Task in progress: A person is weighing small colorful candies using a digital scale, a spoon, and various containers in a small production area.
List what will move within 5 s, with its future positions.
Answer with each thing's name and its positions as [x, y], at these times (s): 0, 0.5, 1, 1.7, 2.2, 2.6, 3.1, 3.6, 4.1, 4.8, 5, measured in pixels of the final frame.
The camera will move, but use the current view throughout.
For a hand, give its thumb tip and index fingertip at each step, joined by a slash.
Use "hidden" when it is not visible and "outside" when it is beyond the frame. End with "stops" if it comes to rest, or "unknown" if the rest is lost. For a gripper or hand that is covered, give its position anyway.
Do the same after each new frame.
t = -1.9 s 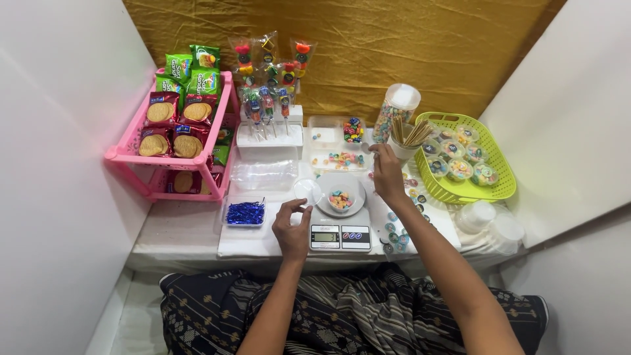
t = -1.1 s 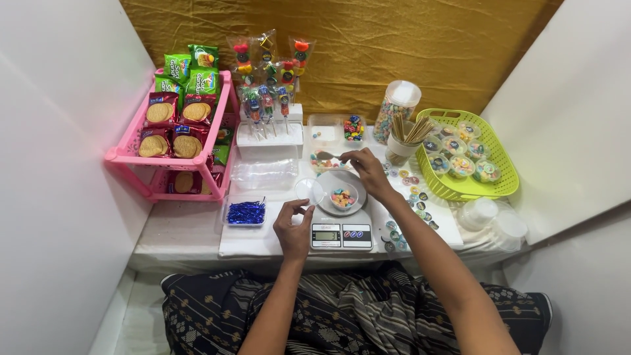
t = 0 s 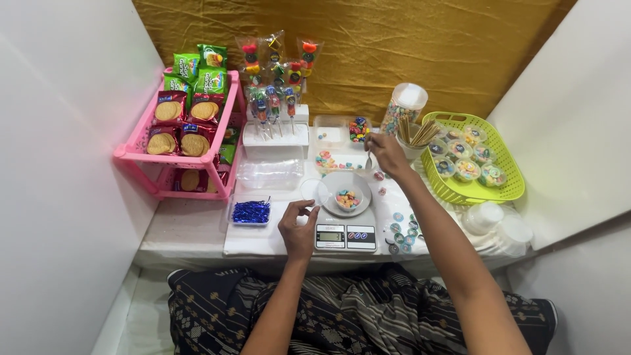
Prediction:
metal spoon: [369, 158] [359, 158] [352, 160] [374, 174] [368, 189] [367, 195] [366, 192] [360, 201] [362, 198] stops
right hand: [369, 143]/[365, 150] [372, 142]/[363, 147] [374, 157]/[362, 154] [407, 173]/[391, 169] [391, 193]/[375, 188] [389, 205]/[372, 199] [392, 209]/[373, 202] [385, 214]/[366, 209] [390, 216]/[370, 208] [390, 212]/[370, 205] [393, 210]/[374, 202]

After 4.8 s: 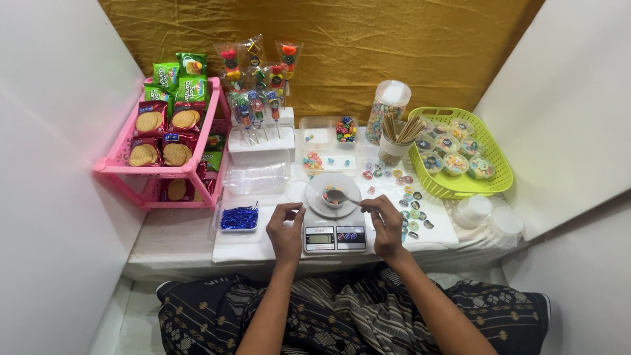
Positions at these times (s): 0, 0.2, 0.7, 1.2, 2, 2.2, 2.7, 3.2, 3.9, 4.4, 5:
metal spoon: [347, 199] [350, 196] [352, 195] [366, 160] [354, 161] [345, 162] [345, 162] [361, 171] [353, 152] [340, 164] [342, 163]
right hand: [376, 211]/[356, 205] [379, 209]/[360, 202] [377, 207]/[358, 201] [379, 164]/[368, 159] [371, 144]/[359, 152] [364, 148]/[354, 153] [371, 153]/[359, 154] [392, 161]/[376, 165] [366, 150]/[355, 150] [358, 154]/[346, 158] [366, 155]/[353, 156]

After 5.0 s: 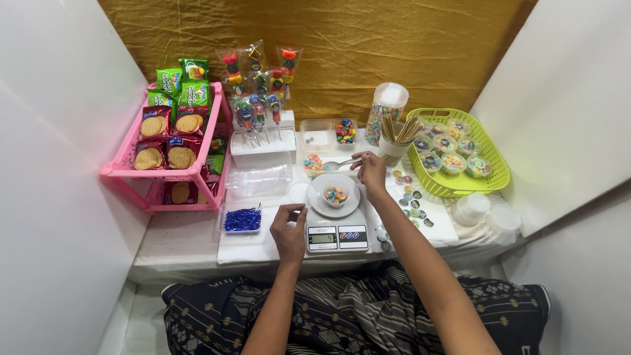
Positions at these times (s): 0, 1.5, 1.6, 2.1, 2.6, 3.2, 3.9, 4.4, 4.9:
metal spoon: [342, 164] [353, 159] [349, 159] [338, 164] [334, 164] [332, 163] [345, 164] [355, 185] [357, 190]
right hand: [366, 155]/[353, 156] [366, 156]/[355, 157] [362, 152]/[350, 155] [360, 155]/[347, 157] [356, 155]/[344, 156] [351, 155]/[339, 156] [374, 158]/[362, 157] [371, 187]/[361, 186] [376, 194]/[363, 192]

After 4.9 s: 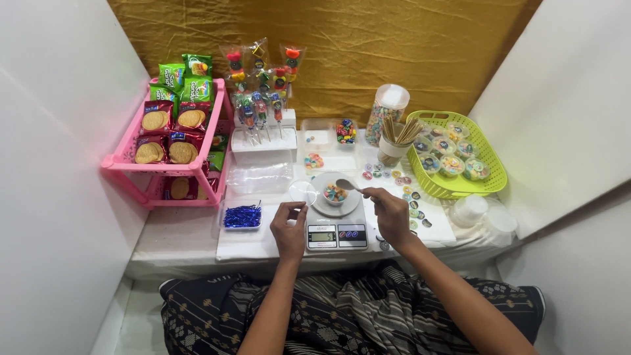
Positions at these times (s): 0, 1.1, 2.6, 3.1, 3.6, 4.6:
metal spoon: [355, 188] [339, 160] [342, 161] [355, 181] [348, 187] [349, 186]
right hand: [373, 192]/[361, 190] [354, 152]/[344, 154] [369, 154]/[357, 154] [379, 178]/[364, 178] [364, 190]/[351, 188] [370, 190]/[356, 188]

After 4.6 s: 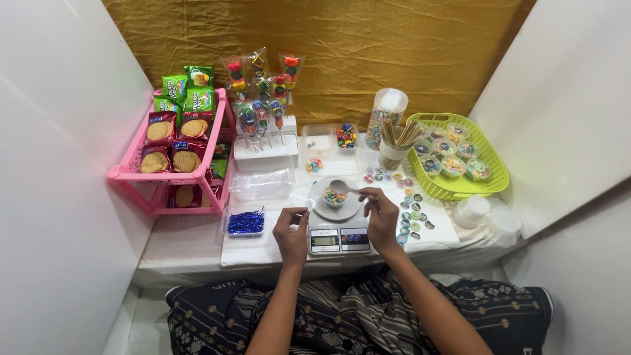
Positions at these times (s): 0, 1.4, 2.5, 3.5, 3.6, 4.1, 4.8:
metal spoon: [350, 190] [343, 201] [345, 201] [346, 200] [346, 202] [345, 156] [330, 161]
right hand: [371, 194]/[357, 191] [361, 209]/[345, 209] [366, 209]/[354, 215] [368, 204]/[359, 203] [365, 204]/[355, 205] [355, 146]/[348, 150] [348, 154]/[338, 156]

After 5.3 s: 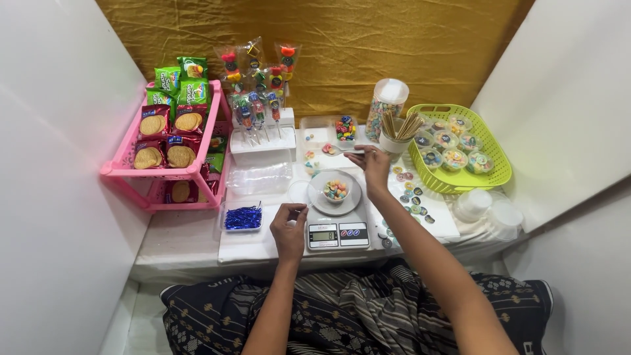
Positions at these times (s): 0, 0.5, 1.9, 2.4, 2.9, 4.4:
metal spoon: [343, 151] [361, 184] [353, 190] [342, 183] [330, 161] [353, 192]
right hand: [370, 147]/[357, 147] [389, 178]/[374, 182] [372, 199]/[360, 196] [357, 181]/[348, 187] [346, 145]/[335, 152] [372, 185]/[361, 189]

